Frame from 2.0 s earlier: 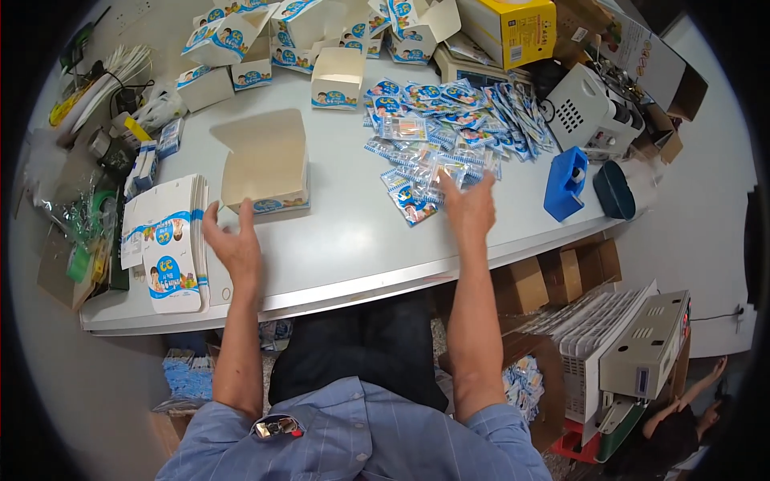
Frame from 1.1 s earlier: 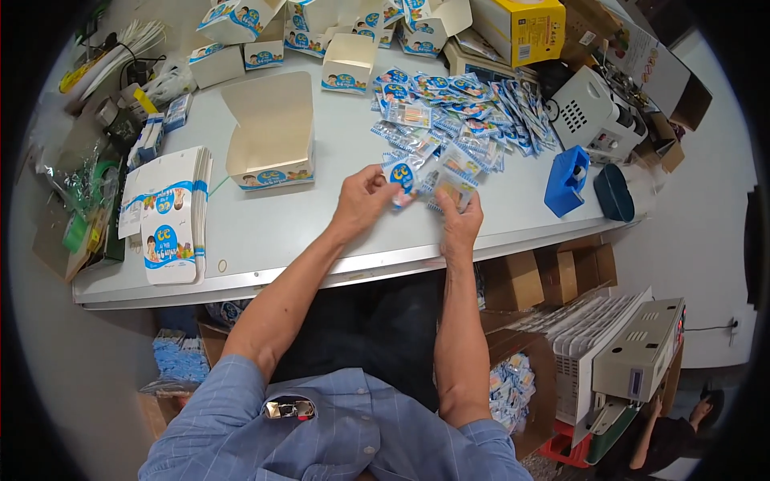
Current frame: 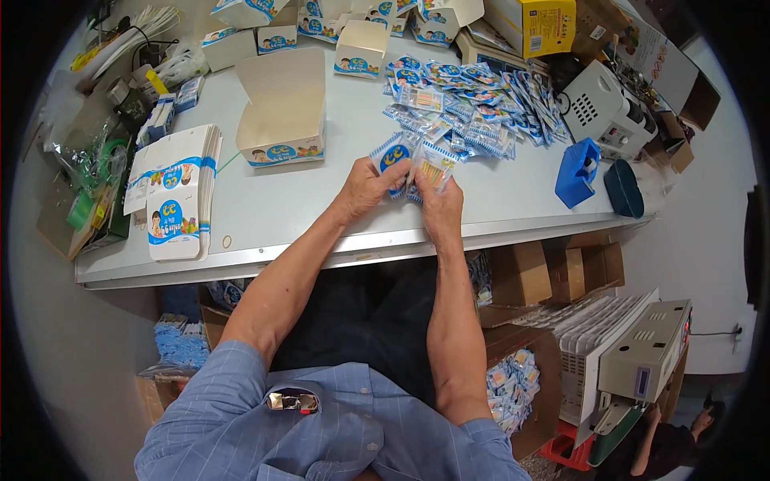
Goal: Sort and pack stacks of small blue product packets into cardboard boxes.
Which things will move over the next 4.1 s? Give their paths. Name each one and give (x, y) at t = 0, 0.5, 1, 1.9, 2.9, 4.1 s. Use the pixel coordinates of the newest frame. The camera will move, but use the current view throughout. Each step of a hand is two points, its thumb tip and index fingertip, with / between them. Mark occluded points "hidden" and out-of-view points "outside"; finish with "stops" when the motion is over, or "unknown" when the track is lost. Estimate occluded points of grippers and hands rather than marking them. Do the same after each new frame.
stack of blue packets: (411, 164) (403, 172) (373, 133) (372, 120) (390, 131) (344, 108)
left hand: (401, 158)/(407, 163) (410, 167)/(417, 162) (385, 120)/(389, 124) (388, 113)/(397, 114) (399, 138)/(406, 124) (361, 100)/(362, 97)
right hand: (419, 172)/(420, 165) (411, 173)/(428, 155) (418, 115)/(447, 79) (439, 121)/(444, 112) (415, 122)/(413, 121) (430, 181)/(434, 172)

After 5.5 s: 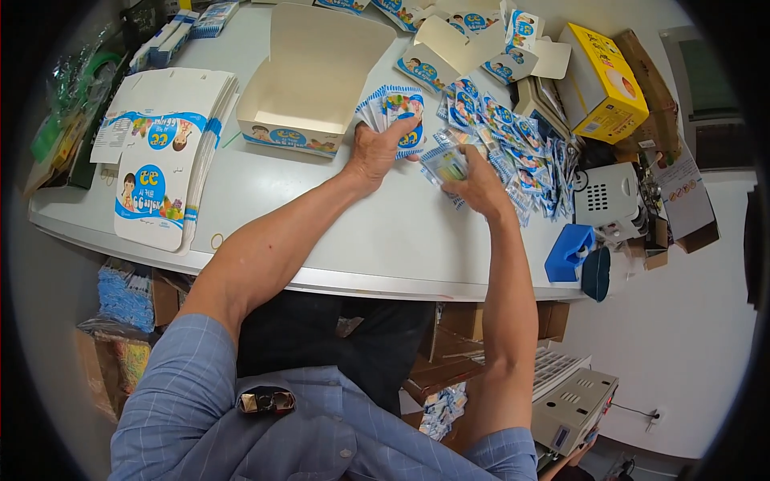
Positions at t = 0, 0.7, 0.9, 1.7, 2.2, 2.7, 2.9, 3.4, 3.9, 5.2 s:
stack of blue packets: (393, 117) (421, 148) (423, 146) (445, 164) (441, 164) (447, 185) (441, 183) (450, 191) (443, 186) (450, 192)
left hand: (418, 120)/(416, 115) (443, 159)/(438, 144) (445, 158)/(441, 146) (452, 195)/(445, 140) (438, 192)/(432, 142) (439, 204)/(441, 160) (439, 210)/(441, 170) (439, 212)/(440, 173) (436, 207)/(436, 171) (437, 216)/(441, 179)
right hand: (444, 183)/(457, 154) (430, 171)/(442, 129) (468, 105)/(490, 102) (472, 162)/(464, 142) (483, 149)/(457, 141) (474, 118)/(472, 104) (504, 94)/(499, 92) (463, 85)/(467, 95) (448, 104)/(454, 109) (466, 154)/(453, 128)

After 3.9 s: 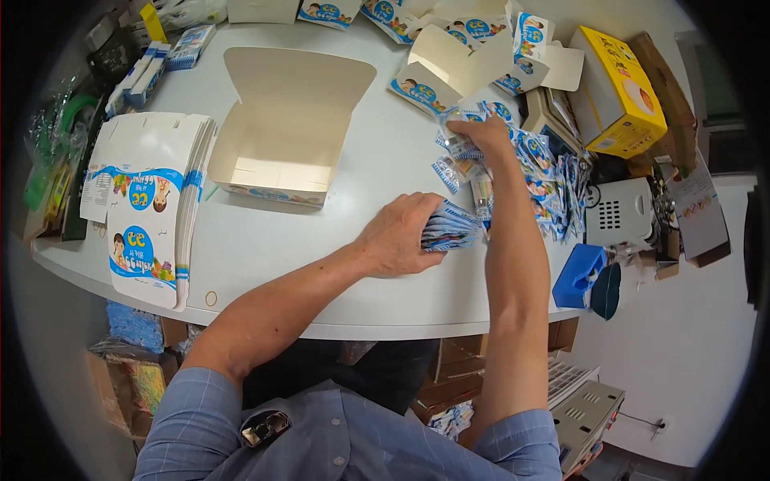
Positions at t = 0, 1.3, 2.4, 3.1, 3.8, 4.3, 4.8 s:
left hand: (440, 250)/(440, 210) (441, 259)/(446, 217) (446, 259)/(441, 224) (444, 258)/(455, 207) (442, 279)/(460, 185) stops
right hand: (456, 124)/(463, 128) (475, 182)/(461, 152) (476, 137)/(488, 119) (505, 205)/(513, 185) (507, 219)/(487, 189) (496, 241)/(498, 232) (478, 243)/(477, 227)

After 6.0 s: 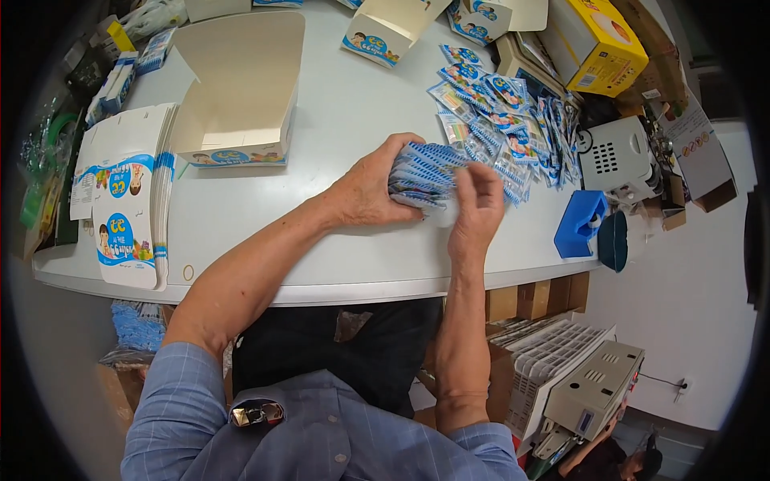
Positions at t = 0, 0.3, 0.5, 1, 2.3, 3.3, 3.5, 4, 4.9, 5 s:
open cardboard display box: (235, 103) (235, 103) (235, 103) (235, 103) (260, 90) (223, 97) stops
stack of blue packets: (423, 176) (420, 175) (421, 175) (421, 174) (271, 101) (224, 114) stops
stack of blue packets: hidden hidden hidden hidden (525, 203) (525, 203) (525, 203) (508, 202) (407, 173) (413, 183)
left hand: (418, 222)/(422, 137) (420, 222)/(420, 134) (421, 225)/(418, 136) (420, 215)/(405, 136) (262, 119)/(243, 86) (413, 160)/(417, 122) (440, 154)/(444, 115) (418, 200)/(417, 143) (414, 173)/(408, 136) (414, 168)/(415, 150)
right hand: (468, 175)/(472, 157) (490, 176)/(452, 137) (489, 173)/(449, 135) (487, 169)/(437, 133) (411, 156)/(401, 141) (484, 187)/(512, 164) (503, 187)/(507, 154) (512, 171)/(512, 150) (447, 160)/(446, 142) (440, 162)/(450, 142)

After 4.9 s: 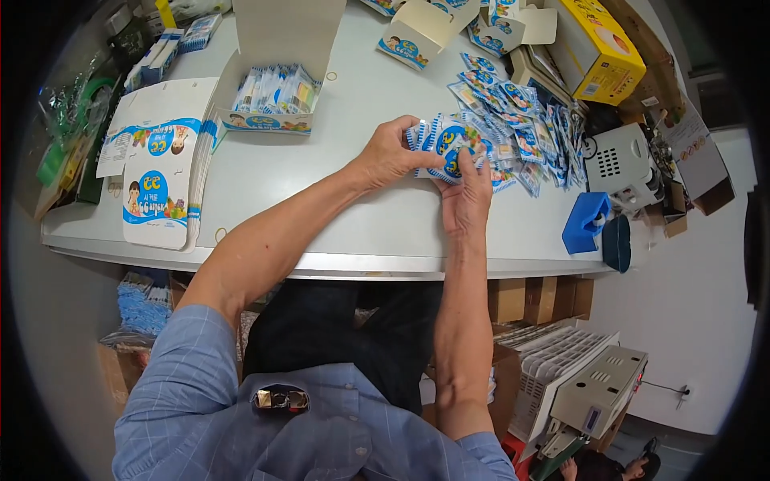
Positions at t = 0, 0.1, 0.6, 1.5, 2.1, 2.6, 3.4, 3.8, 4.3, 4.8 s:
stack of blue packets: (446, 149) (450, 158) (442, 139) (434, 135) (438, 133) (444, 138) (464, 152) (451, 165) (459, 190) (457, 191)
left hand: (444, 160)/(437, 130) (444, 154)/(442, 143) (439, 153)/(436, 127) (425, 127)/(421, 113) (428, 128)/(424, 116) (431, 131)/(434, 128) (440, 145)/(441, 132) (444, 213)/(439, 147) (437, 221)/(449, 159) (429, 219)/(440, 157)
right hand: (472, 151)/(470, 137) (465, 153)/(473, 137) (452, 147)/(461, 140) (469, 160)/(476, 145) (470, 150)/(477, 135) (465, 153)/(471, 135) (480, 155)/(488, 137) (445, 174)/(466, 143) (492, 197)/(469, 159) (493, 198)/(468, 158)

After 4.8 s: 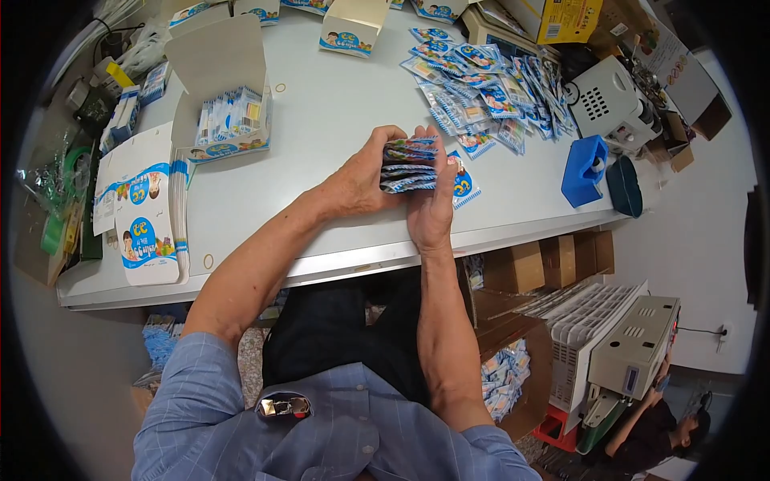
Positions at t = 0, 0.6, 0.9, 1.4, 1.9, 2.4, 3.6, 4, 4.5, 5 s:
stack of blue packets: (409, 165) (408, 166) (408, 165) (407, 166) (400, 149) (379, 119) (406, 144) (399, 152) (405, 141) (404, 139)
single blue packet: (462, 182) (462, 182) (462, 182) (462, 182) (443, 173) (440, 175) hidden hidden hidden hidden
left hand: (406, 201)/(402, 136) (408, 202)/(404, 136) (408, 201)/(405, 136) (407, 201)/(404, 135) (410, 180)/(405, 145) (400, 144)/(384, 113) (411, 171)/(406, 134) (405, 175)/(404, 131) (409, 168)/(398, 128) (410, 167)/(398, 128)
right hand: (462, 164)/(431, 130) (446, 164)/(429, 131) (445, 163)/(429, 131) unknown

